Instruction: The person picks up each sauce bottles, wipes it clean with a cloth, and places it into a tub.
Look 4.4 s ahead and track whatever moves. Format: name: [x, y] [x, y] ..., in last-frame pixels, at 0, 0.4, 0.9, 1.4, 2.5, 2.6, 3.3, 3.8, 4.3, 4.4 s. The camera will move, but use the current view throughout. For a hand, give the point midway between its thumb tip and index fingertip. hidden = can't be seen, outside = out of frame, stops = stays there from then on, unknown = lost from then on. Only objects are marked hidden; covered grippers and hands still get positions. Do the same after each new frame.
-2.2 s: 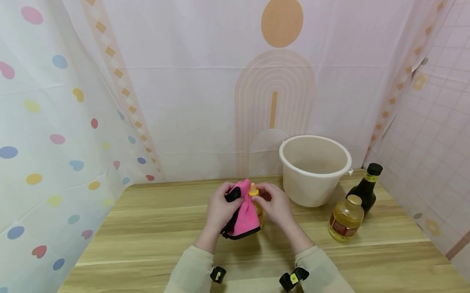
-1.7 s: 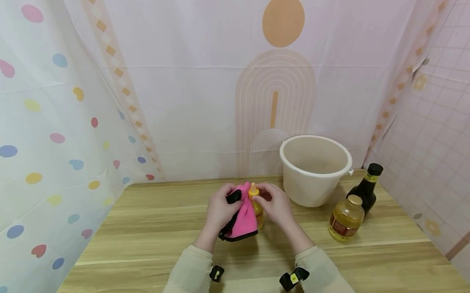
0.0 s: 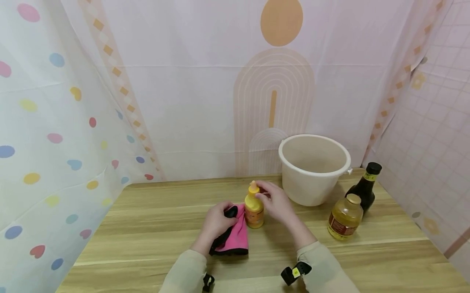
pink cloth with black trim: [234, 234] [231, 224] [233, 214] [238, 206] [246, 212] [246, 213] [242, 223] [239, 229] [233, 208] [233, 203]
left hand: [226, 215] [220, 205] [220, 194] [225, 187] [236, 194] [235, 194] [232, 203] [231, 210] [224, 190] [224, 186]

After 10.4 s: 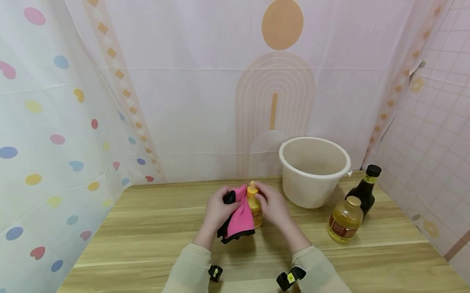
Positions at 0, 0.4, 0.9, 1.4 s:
pink cloth with black trim: [239, 216] [238, 221] [238, 226] [234, 226]
left hand: [229, 198] [228, 204] [229, 208] [226, 207]

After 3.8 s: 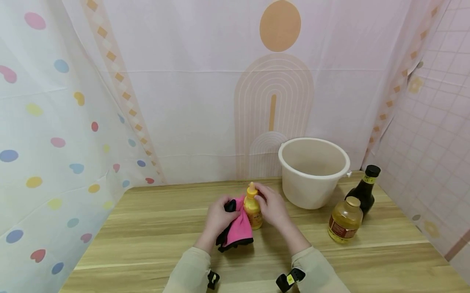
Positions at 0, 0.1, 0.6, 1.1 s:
pink cloth with black trim: [237, 225] [237, 226] [236, 232] [228, 229]

